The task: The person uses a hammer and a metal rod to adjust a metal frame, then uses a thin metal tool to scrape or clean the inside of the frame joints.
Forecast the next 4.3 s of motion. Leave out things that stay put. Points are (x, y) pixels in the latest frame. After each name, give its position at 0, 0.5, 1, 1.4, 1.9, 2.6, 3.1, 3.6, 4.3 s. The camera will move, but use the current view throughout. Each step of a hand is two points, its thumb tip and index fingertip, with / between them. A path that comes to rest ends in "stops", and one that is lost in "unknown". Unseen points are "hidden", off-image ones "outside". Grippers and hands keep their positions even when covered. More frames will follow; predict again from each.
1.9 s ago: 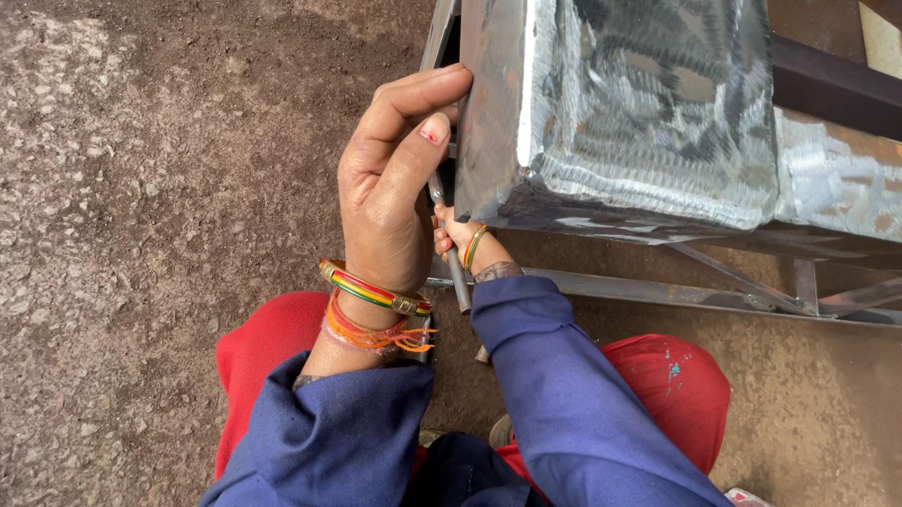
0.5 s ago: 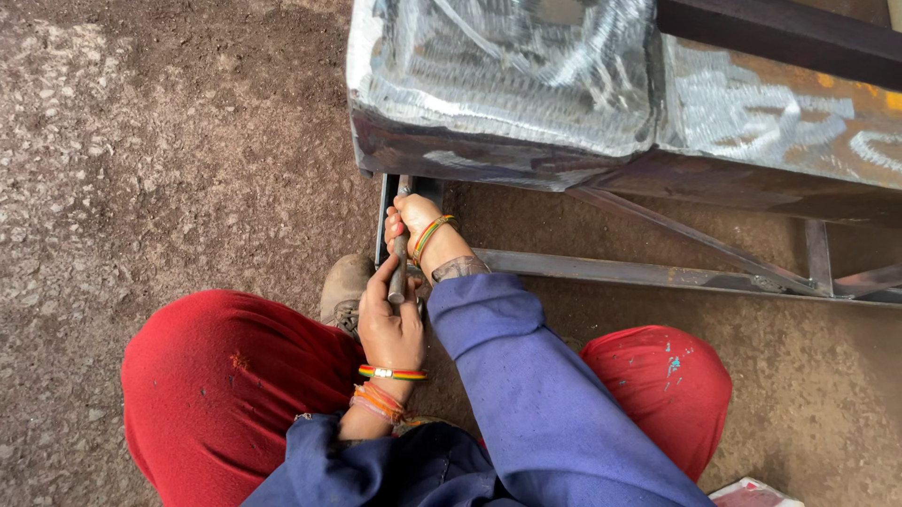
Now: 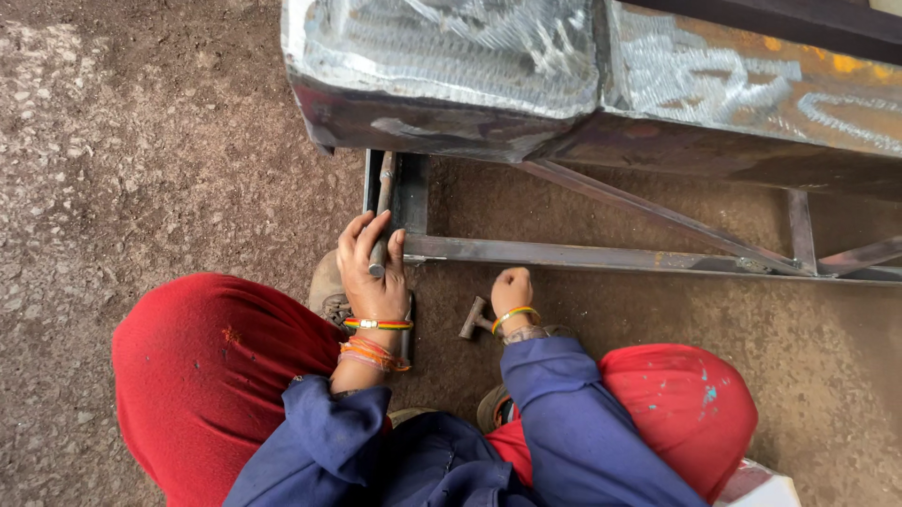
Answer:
long steel chisel rod: (382, 211) (398, 229) (393, 216) (386, 208) (386, 206) (388, 209) stops
metal hammer: (486, 324) (515, 347) (532, 337) (586, 336) (537, 336) (508, 361) (510, 351) (495, 392) (499, 383)
left hand: (400, 233)/(384, 214) (423, 235)/(417, 237) (412, 219)/(406, 229) (412, 209)/(400, 213) (412, 202)/(404, 207) (407, 204)/(407, 216) (405, 207)/(406, 222) (408, 214)/(408, 225) (408, 217)/(406, 228)
right hand: (497, 272)/(496, 280) (506, 348)/(517, 343) (500, 324)/(514, 313) (556, 324)/(565, 294) (508, 329)/(495, 300) (478, 335)/(482, 331) (487, 326)/(487, 315) (476, 340)/(473, 334) (475, 341)/(477, 347)

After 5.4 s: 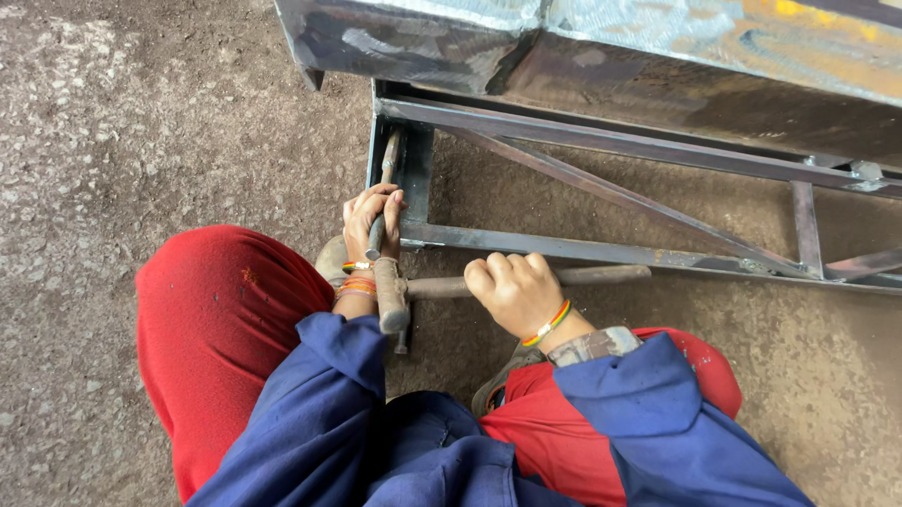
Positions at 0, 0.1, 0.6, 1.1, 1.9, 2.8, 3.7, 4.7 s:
long steel chisel rod: (382, 194) (382, 194) (387, 194) (387, 197) (388, 195) (398, 199) (400, 197) (378, 179)
metal hammer: (500, 283) (485, 309) (503, 272) (480, 328) (505, 274) (497, 297) (507, 302) (528, 305)
left hand: (400, 194)/(401, 206) (403, 197)/(403, 206) (407, 199)/(404, 208) (407, 200)/(403, 210) (409, 202)/(404, 209) (423, 212)/(413, 219) (421, 207)/(416, 205) (387, 172)/(389, 166)
right hand: (478, 281)/(477, 276) (472, 288)/(470, 284) (481, 271)/(477, 269) (472, 286)/(471, 290) (483, 268)/(481, 273) (488, 298)/(478, 279) (488, 302)/(484, 286) (499, 304)/(503, 289)

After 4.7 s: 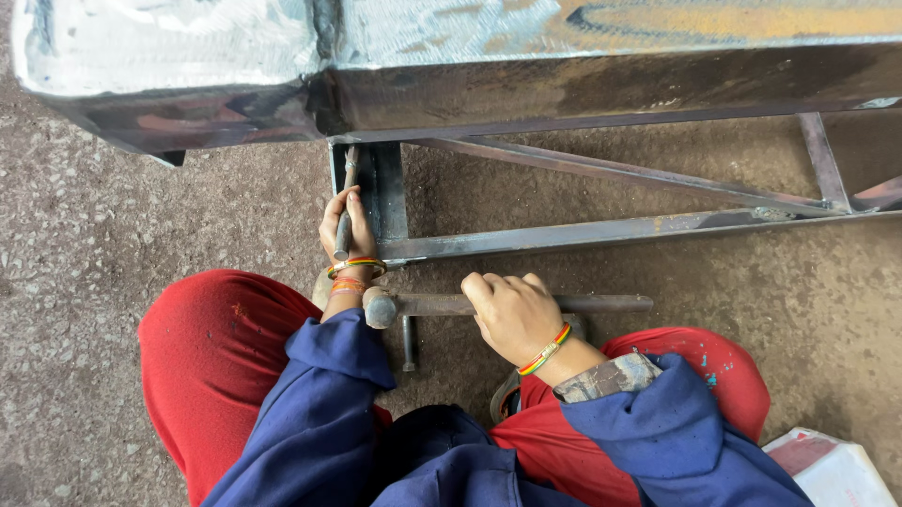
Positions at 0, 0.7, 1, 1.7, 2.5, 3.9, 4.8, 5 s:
long steel chisel rod: (347, 203) (360, 232) (406, 273) (407, 231) (392, 219) (387, 218) (384, 210) (384, 208)
metal hammer: (505, 304) (556, 313) hidden hidden hidden hidden hidden hidden
left hand: (352, 194)/(355, 187) (372, 229)/(369, 222) (428, 283)/(417, 278) (267, 159)/(279, 154) (395, 241)/(397, 256) (406, 251)/(404, 263) stops
right hand: (476, 307)/(476, 293) (525, 303)/(525, 292) (443, 273)/(442, 288) (408, 250)/(408, 246) (392, 211)/(392, 212) (385, 218)/(389, 224) (384, 217)/(388, 224) (386, 209)/(390, 216)

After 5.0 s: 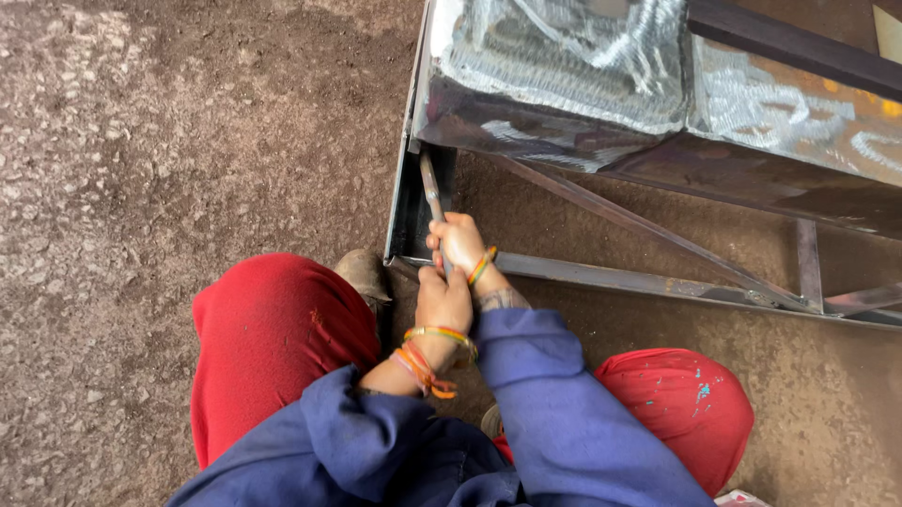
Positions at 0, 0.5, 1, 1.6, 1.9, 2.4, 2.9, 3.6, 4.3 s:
long steel chisel rod: (438, 221) (455, 236) (449, 228) (449, 236) (472, 240) (459, 238) (458, 236) (450, 237) (458, 257)
left hand: (456, 270)/(445, 279) (471, 297)/(457, 305) (462, 276)/(456, 283) (464, 276)/(455, 281) (460, 289)/(452, 293) (452, 289)/(453, 294) (451, 292)/(453, 296) (452, 303)/(449, 304) (466, 324)/(457, 328)
right hand: (435, 222)/(437, 230) (449, 249)/(450, 250) (444, 231)/(457, 222) (444, 234)/(453, 228) (459, 247)/(473, 243) (451, 243)/(466, 234) (452, 246)/(465, 232) (443, 254)/(456, 245) (454, 272)/(461, 266)

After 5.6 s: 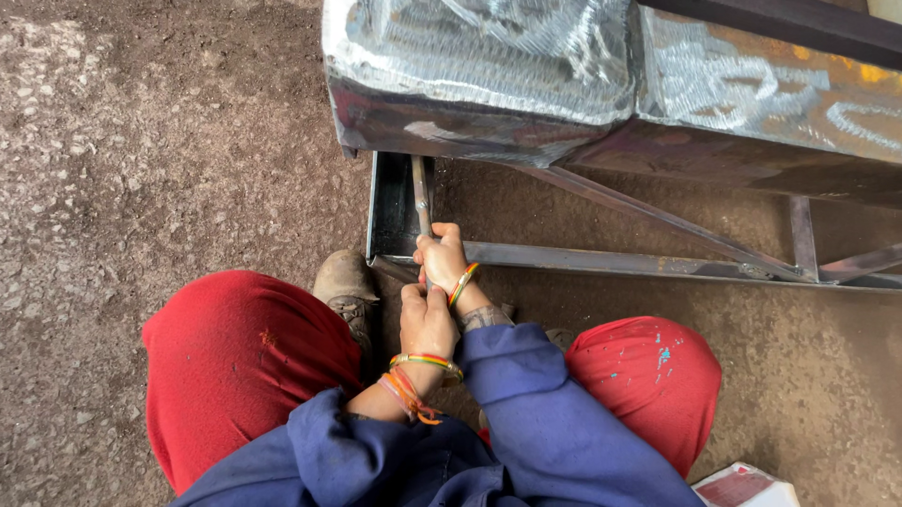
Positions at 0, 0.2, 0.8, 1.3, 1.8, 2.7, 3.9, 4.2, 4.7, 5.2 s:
long steel chisel rod: (424, 225) (432, 223) (435, 233) (433, 250) (438, 256) (459, 285) (484, 249) (497, 207) (484, 181) (473, 179)
left hand: (433, 284)/(431, 291) (446, 273)/(438, 279) (452, 296)/(444, 303) (460, 321)/(450, 326) (473, 318)/(463, 325) (505, 342)/(502, 339) (502, 255)/(495, 220) (456, 196)/(406, 152) (308, 81)/(358, 82) (290, 81)/(343, 67)
right hand: (422, 237)/(432, 228) (426, 225)/(436, 216) (432, 247)/(442, 236) (436, 268)/(442, 258) (443, 269)/(445, 260) (459, 286)/(455, 286) (531, 284)/(521, 242) (576, 160)/(558, 208) (540, 119)/(539, 165) (533, 125)/(526, 172)

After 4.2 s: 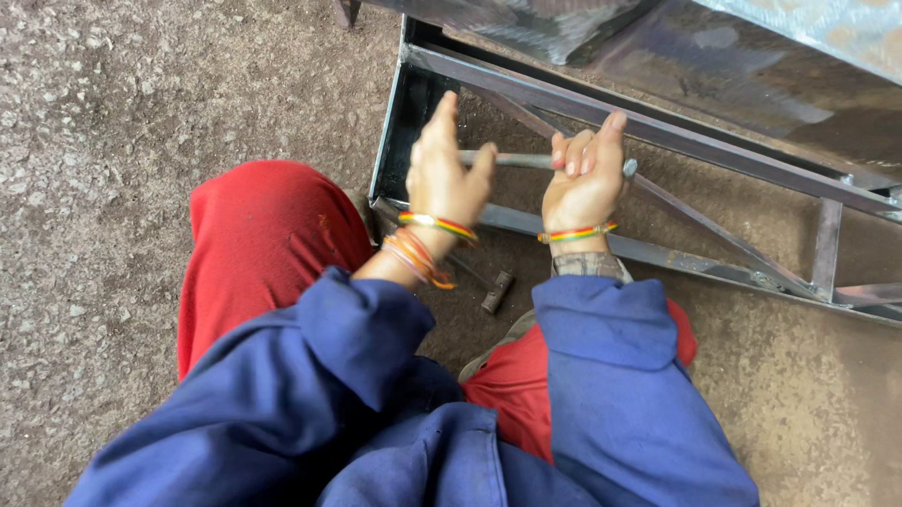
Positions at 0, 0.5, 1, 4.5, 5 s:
long steel chisel rod: (533, 161) (523, 133) (514, 127) (511, 200) (498, 225)
left hand: (492, 144)/(450, 87) outside outside outside unknown
right hand: (626, 122)/(595, 172) (595, 75)/(583, 126) (589, 77)/(570, 129) (605, 198)/(569, 232) (558, 236)/(526, 261)

